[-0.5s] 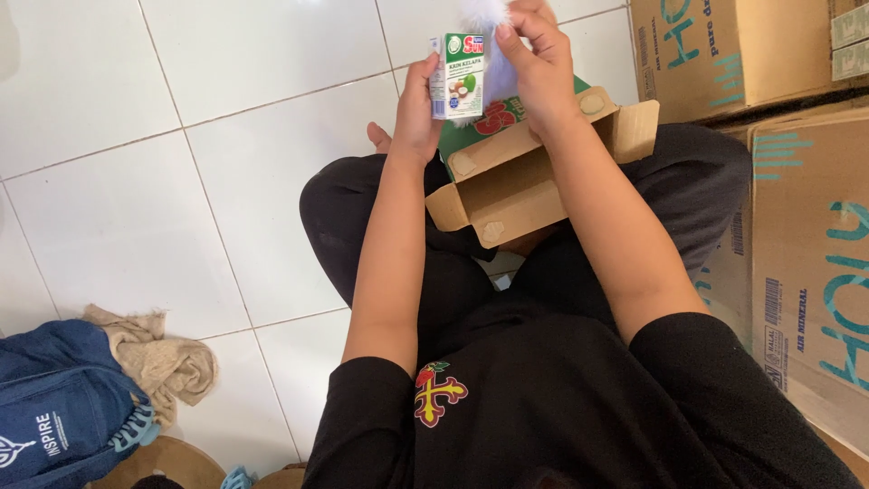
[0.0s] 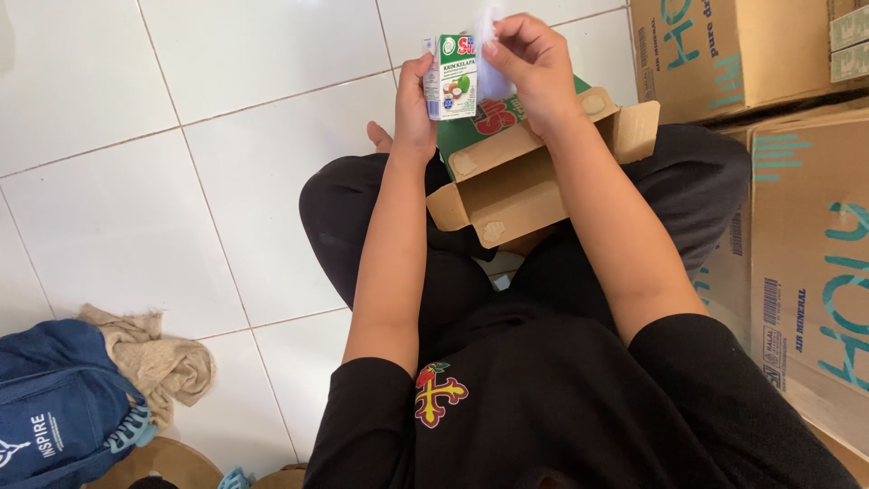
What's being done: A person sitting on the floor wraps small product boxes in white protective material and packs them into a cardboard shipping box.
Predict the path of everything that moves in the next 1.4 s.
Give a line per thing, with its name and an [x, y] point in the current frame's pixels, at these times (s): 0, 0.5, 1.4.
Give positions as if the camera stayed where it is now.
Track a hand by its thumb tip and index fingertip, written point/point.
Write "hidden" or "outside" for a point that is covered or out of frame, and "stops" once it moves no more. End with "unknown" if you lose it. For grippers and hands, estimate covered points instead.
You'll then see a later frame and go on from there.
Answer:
left hand: [426, 58]/[447, 65] [431, 58]/[451, 71] [436, 44]/[462, 55]
right hand: [486, 45]/[493, 37] [471, 55]/[469, 45] [481, 52]/[479, 39]

